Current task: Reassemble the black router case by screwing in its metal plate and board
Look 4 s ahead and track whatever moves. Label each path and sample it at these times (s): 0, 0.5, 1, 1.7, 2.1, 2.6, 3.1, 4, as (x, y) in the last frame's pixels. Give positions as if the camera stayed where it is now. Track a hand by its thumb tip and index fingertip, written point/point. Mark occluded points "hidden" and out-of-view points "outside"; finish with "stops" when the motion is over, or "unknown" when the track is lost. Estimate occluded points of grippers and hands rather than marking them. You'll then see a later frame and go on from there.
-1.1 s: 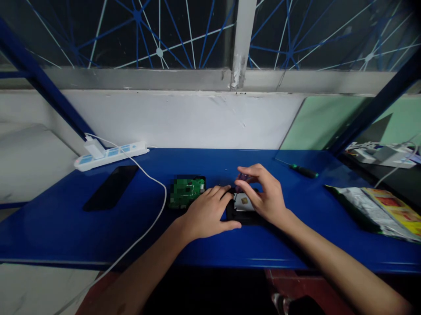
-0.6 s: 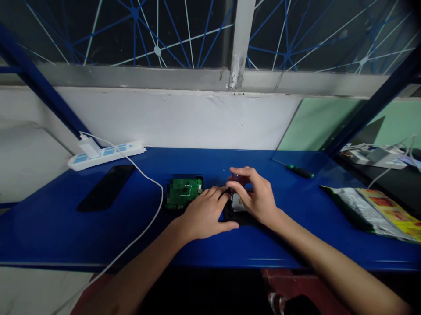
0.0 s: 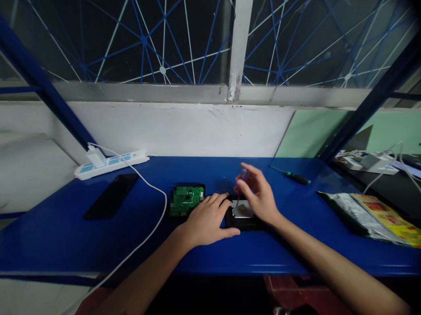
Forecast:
small screwdriver with clear red handle: (240, 184) (253, 177) (254, 186) stops
green circuit board in black case half: (187, 199) (187, 199) (187, 199) (187, 199) (189, 200) (198, 215) (233, 213) (233, 207)
black router cover with metal plate: (244, 212) (244, 212) (246, 214) (282, 219) (278, 220) stops
left hand: (239, 232)/(232, 205) (241, 234)/(232, 206) (240, 237)/(237, 209) (278, 245)/(267, 203) (195, 218)/(194, 184) (194, 243)/(200, 196) (232, 243)/(231, 192) (228, 233)/(230, 188)
right hand: (241, 182)/(242, 164) (252, 176)/(254, 175) (270, 171)/(270, 169) (270, 171)/(267, 169) (267, 172)/(265, 170) (266, 174)/(264, 170) (261, 176)/(259, 172) (252, 226)/(248, 200)

